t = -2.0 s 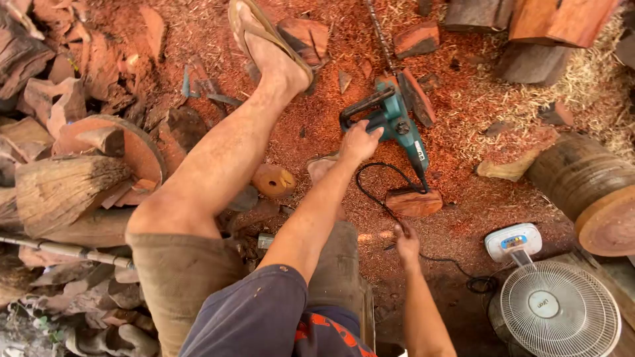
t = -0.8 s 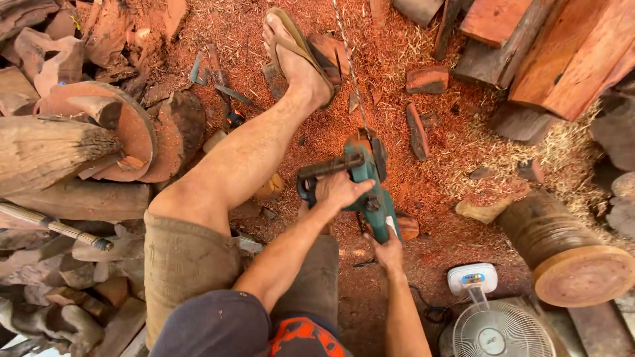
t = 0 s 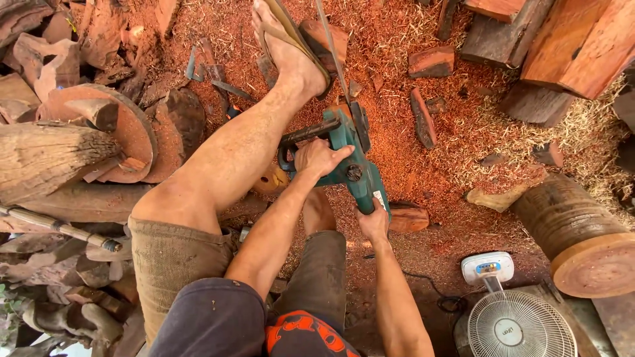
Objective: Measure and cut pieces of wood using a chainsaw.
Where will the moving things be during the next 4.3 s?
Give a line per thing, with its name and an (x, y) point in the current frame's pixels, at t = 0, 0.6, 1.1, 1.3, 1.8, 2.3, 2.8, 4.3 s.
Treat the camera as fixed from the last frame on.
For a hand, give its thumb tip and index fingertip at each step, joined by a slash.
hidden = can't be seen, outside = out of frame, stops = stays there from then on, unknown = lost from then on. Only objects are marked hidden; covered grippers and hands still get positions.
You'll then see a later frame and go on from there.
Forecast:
teal electric chainsaw: (347, 154) (342, 136) (340, 137) (339, 137) (340, 135) (340, 133) (338, 137) (339, 141)
left hand: (353, 152)/(328, 160) (347, 134)/(322, 145) (347, 127)/(323, 139) (347, 123)/(322, 135) (347, 118)/(322, 130) (347, 115)/(323, 128) (346, 114)/(320, 126) (340, 115)/(313, 125)
right hand: (354, 206)/(367, 202) (346, 192)/(361, 186) (345, 195)/(358, 189) (341, 199)/(360, 191) (343, 196)/(355, 192) (341, 197)/(356, 192) (337, 198)/(353, 196) (335, 202)/(350, 197)

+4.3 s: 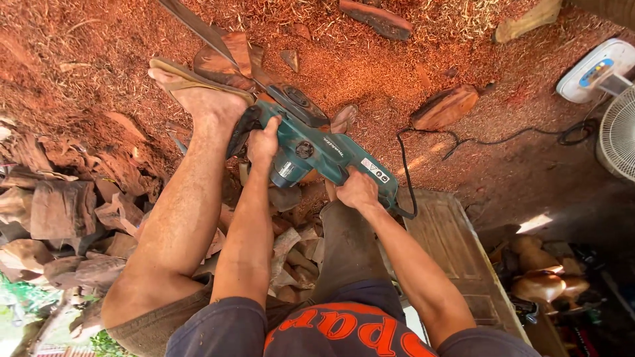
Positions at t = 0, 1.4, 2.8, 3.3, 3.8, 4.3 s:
teal electric chainsaw: (300, 134) (302, 131) (304, 131) (310, 131) (339, 101) (355, 55)
left hand: (279, 117)/(271, 136) (285, 117)/(272, 134) (285, 116)/(281, 134) (293, 117)/(287, 135) (337, 100)/(319, 113) (347, 84)/(334, 83)
right hand: (336, 186)/(349, 167) (341, 182)/(351, 161) (347, 180)/(353, 163) (346, 176)/(353, 160) (382, 154)/(398, 136) (386, 199)/(390, 195)

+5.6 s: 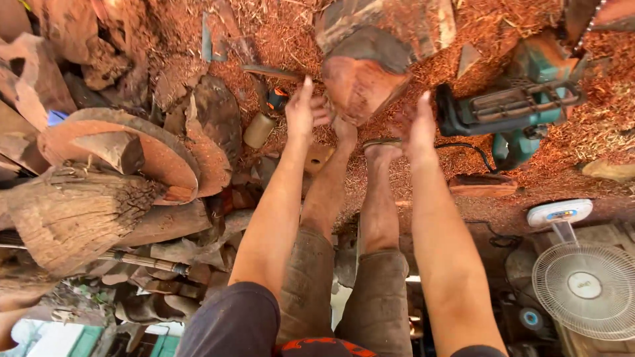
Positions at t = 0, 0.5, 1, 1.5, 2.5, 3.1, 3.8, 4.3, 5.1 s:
rounded dark-faced wood block: (365, 74) (375, 71) (391, 85) (393, 85) (464, 49) (462, 60) (459, 77) (486, 70) (465, 68)
left hand: (309, 79)/(307, 88) (338, 49)/(337, 51) (340, 67)/(337, 50) (337, 75)/(347, 79) (446, 90)/(485, 18) (428, 92)/(485, 33) (452, 95)/(467, 38) (467, 110)/(512, 35) (436, 108)/(478, 44)
right hand: (429, 92)/(420, 97) (430, 72)/(423, 69) (443, 76)/(442, 59) (433, 73)/(449, 53) (419, 121)/(410, 106) (417, 201)/(414, 190) (424, 193)/(423, 182) (439, 207)/(438, 197) (406, 201)/(406, 193)

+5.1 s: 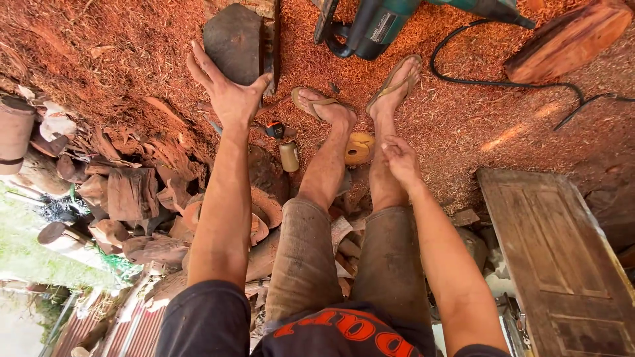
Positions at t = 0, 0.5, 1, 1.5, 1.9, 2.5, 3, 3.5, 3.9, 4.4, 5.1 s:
teal electric chainsaw: (397, 14) (397, 14) (397, 14) (397, 14) outside (349, 68) (342, 68) stops
left hand: (267, 75)/(189, 42) (258, 95)/(192, 59) (240, 74)/(200, 65) (265, 57)/(252, 39) outside (338, 73)/(317, 79) (324, 72)/(315, 87) (325, 67)/(333, 97) (320, 67)/(316, 82) stops
right hand: (383, 147)/(384, 138) (436, 165)/(437, 157) (445, 132)/(445, 123) (474, 146)/(474, 139) (468, 120)/(470, 114) (397, 110)/(410, 80) (397, 102)/(402, 82) (403, 103)/(406, 75) (404, 102)/(403, 81) (404, 103)/(404, 78) (400, 99)/(402, 71)

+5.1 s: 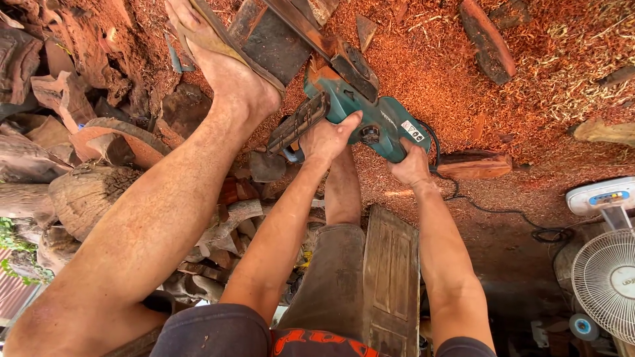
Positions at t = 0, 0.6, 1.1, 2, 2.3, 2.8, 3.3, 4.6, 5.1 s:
teal electric chainsaw: (355, 107) (355, 107) (354, 105) (353, 104) (353, 103) (353, 103) (353, 100) (369, 89) (417, 66)
left hand: (361, 117)/(336, 116) (360, 114)/(340, 114) (359, 112)/(337, 113) (359, 111)/(343, 111) (358, 111)/(341, 112) (357, 109)/(340, 111) (358, 106)/(340, 104) (378, 101)/(348, 94) (422, 80)/(395, 90)
right hand: (387, 162)/(398, 140) (388, 161)/(395, 142) (386, 157)/(392, 141) (385, 159)/(391, 139) (386, 158)/(391, 138) (384, 153)/(390, 137) (384, 154)/(389, 136) (400, 147)/(406, 128) (441, 244)/(430, 253)

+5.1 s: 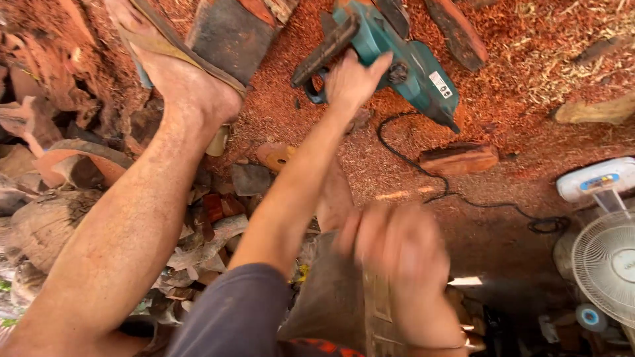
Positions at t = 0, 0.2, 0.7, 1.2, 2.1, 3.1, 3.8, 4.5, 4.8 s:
rounded dark-faced wood block: (231, 38) (231, 38) (232, 52) (233, 123) (215, 91) (232, 53) (246, 34) (237, 30) (244, 37)
left hand: (387, 64)/(363, 80) (320, 86)/(289, 44) (254, 99)/(198, 35) (206, 143)/(183, 68) (169, 79)/(188, 57) (229, 96)/(209, 67) (218, 58)/(205, 37) (224, 68)/(205, 34) (195, 79)/(211, 63)

